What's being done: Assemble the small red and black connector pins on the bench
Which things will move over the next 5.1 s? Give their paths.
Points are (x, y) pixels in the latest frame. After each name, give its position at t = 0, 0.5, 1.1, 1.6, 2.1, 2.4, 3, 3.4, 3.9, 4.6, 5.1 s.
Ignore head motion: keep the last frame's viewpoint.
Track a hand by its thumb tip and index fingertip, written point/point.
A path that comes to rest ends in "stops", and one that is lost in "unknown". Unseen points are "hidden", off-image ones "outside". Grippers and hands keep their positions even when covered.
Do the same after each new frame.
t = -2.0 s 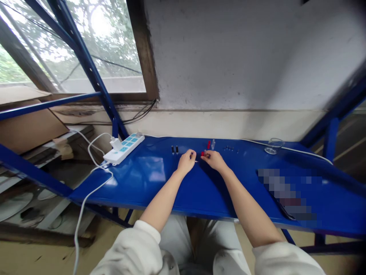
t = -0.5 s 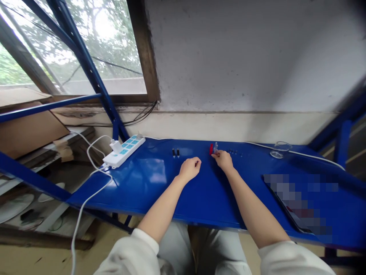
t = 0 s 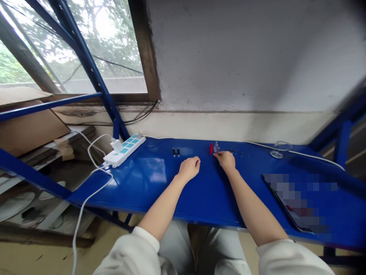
black connector pin: (178, 152) (184, 152) (191, 153) (191, 153) (191, 152) (194, 151) (200, 157) (207, 154) (210, 153) stops
clear plastic sleeve: (178, 155) hidden hidden hidden hidden (198, 156) (222, 159) (217, 157) (217, 156) (216, 155) hidden
left hand: (199, 162)/(200, 161) (184, 155)/(175, 144) (194, 151)/(196, 150) (193, 150)/(195, 149) (191, 148)/(192, 151) (198, 152)/(197, 152) (204, 159)/(203, 158) (210, 156)/(208, 156) (212, 155)/(210, 156) (213, 156)/(208, 156) (183, 149)/(165, 143)
right hand: (215, 154)/(216, 156) (215, 156)/(219, 157) (207, 149)/(206, 158) (203, 151)/(202, 156) (201, 156)/(200, 153) (202, 157)/(199, 155) (222, 160)/(222, 160) (218, 158)/(218, 159) (217, 158)/(217, 159) (217, 159)/(218, 159) (212, 157)/(215, 164)

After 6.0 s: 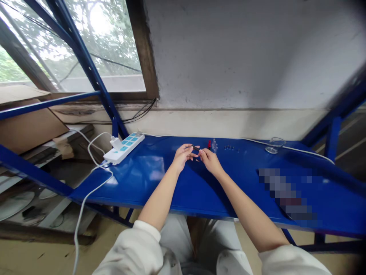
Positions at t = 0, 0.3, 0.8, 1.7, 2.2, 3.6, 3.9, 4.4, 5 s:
left hand: (194, 147)/(192, 147) (194, 147)/(192, 147) (193, 146)/(194, 148) (191, 145)/(190, 155) (191, 147)/(189, 154) (194, 147)/(195, 148) (192, 145)/(194, 150) (186, 143)/(188, 153) (194, 146)/(193, 146)
right hand: (201, 151)/(199, 157) (202, 151)/(200, 155) (202, 152)/(200, 155) (199, 153)/(198, 157) (199, 154)/(197, 156) (203, 151)/(201, 155) (203, 152)/(200, 154) (202, 152)/(199, 150) (201, 152)/(200, 151)

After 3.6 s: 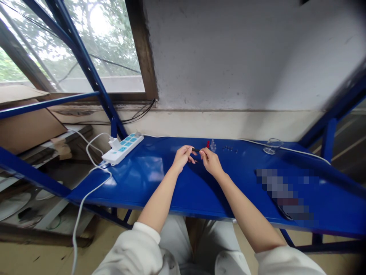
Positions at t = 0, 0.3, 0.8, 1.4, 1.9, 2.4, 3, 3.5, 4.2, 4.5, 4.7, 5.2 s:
black connector pin: (193, 149) (192, 150) (189, 149) (192, 146) (192, 147) (203, 155) (207, 155) (201, 154) (191, 152) stops
clear plastic sleeve: hidden hidden (195, 149) (197, 149) (197, 153) (213, 158) (213, 157) (208, 155) (202, 152) (203, 154) stops
left hand: (192, 148)/(194, 149) (191, 146)/(193, 151) (185, 144)/(187, 153) (193, 146)/(192, 147) (196, 148)/(193, 149) (204, 157)/(201, 157) (209, 157)/(206, 158) (208, 157)/(209, 151) (193, 152)/(193, 151) (195, 154)/(195, 153) stops
right hand: (202, 152)/(199, 155) (201, 152)/(199, 155) (201, 153)/(198, 150) (200, 153)/(198, 151) (199, 157)/(198, 156) (212, 160)/(212, 161) (213, 159)/(216, 160) (213, 160)/(216, 159) (203, 159)/(204, 159) (204, 161)/(206, 160) (205, 161)/(207, 160) (206, 158)/(207, 156)

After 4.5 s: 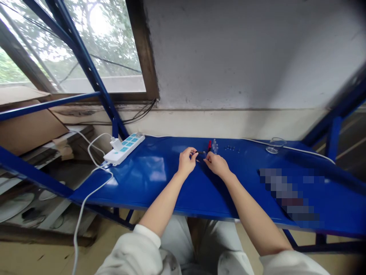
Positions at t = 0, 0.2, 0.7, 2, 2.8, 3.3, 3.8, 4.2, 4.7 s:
black connector pin: (209, 151) (209, 151) (209, 151) (209, 151) (209, 151) (209, 151) (206, 150) (204, 150) (197, 153)
black connector pin: (195, 154) (195, 154) (195, 153) (197, 154) (175, 151) stops
clear plastic sleeve: (205, 154) (205, 154) (205, 155) (202, 157) hidden hidden (176, 154) stops
left hand: (197, 153)/(197, 152) (197, 154)/(198, 152) (198, 153)/(198, 152) (201, 156)/(199, 158) (176, 155)/(176, 156) (184, 150)/(179, 144) (207, 156)/(212, 146) (205, 151)/(204, 149) (199, 153)/(199, 152)
right hand: (206, 160)/(208, 160) (207, 161)/(209, 160) (208, 158)/(209, 156) (201, 159)/(201, 158) (211, 155)/(211, 157) (216, 158)/(219, 158) (216, 156)/(217, 155) (215, 156)/(217, 155) (208, 158)/(208, 160)

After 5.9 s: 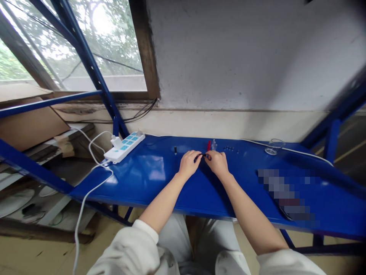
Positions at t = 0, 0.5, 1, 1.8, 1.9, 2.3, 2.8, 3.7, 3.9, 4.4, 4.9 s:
red connector pin: (209, 147) (209, 147) (209, 147) (209, 147) (209, 147) (209, 147) (209, 146) (199, 154) (199, 154) (197, 154) (196, 153)
black connector pin: (202, 156) (203, 152) (181, 149) stops
clear plastic sleeve: (205, 156) (193, 154) (181, 152) stops
clear plastic sleeve: hidden hidden (214, 149) (214, 149) (214, 149) (214, 149) (214, 149) (214, 149) (212, 149) (203, 151) (203, 151)
left hand: (201, 156)/(203, 154) (203, 149)/(204, 150) (182, 146)/(182, 147) (179, 146)/(180, 148) (180, 147)/(180, 147) (199, 144)/(202, 141) (207, 153)/(212, 147) (197, 154)/(196, 155) (195, 155)/(196, 155) (194, 154)/(194, 154) (192, 153)/(191, 154)
right hand: (208, 157)/(205, 157) (205, 155)/(204, 154) (205, 155)/(203, 155) (206, 155)/(203, 155) (206, 156)/(203, 156) (213, 156)/(213, 156) (213, 157)/(213, 152) (210, 156)/(212, 152) (208, 155)/(207, 152) (208, 150)/(207, 152) (209, 149)/(210, 151)

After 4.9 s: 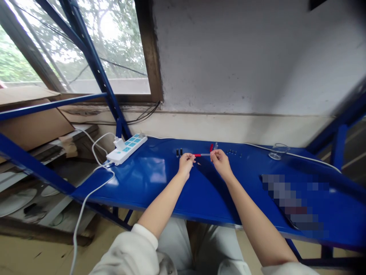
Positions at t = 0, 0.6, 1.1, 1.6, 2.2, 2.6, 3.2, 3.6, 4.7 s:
red connector pin: (198, 156) (199, 154) (201, 156) (200, 156) (204, 154) (190, 148) (186, 152) stops
clear plastic sleeve: (206, 154) (208, 154) (206, 156) (203, 157) (195, 153) (190, 151) (187, 155) stops
left hand: (194, 156)/(193, 157) (197, 155)/(195, 156) (199, 154)/(198, 156) (197, 154)/(197, 154) (202, 151)/(202, 151) (190, 143)/(191, 145) (185, 149)/(187, 151) (185, 150)/(187, 151) (210, 153)/(214, 147)
right hand: (212, 153)/(212, 155) (213, 152)/(214, 154) (209, 153)/(210, 155) (204, 159)/(203, 156) (205, 159)/(202, 154) (203, 161)/(202, 153) (204, 160)/(202, 154) (206, 159)/(204, 155) (215, 159)/(214, 153)

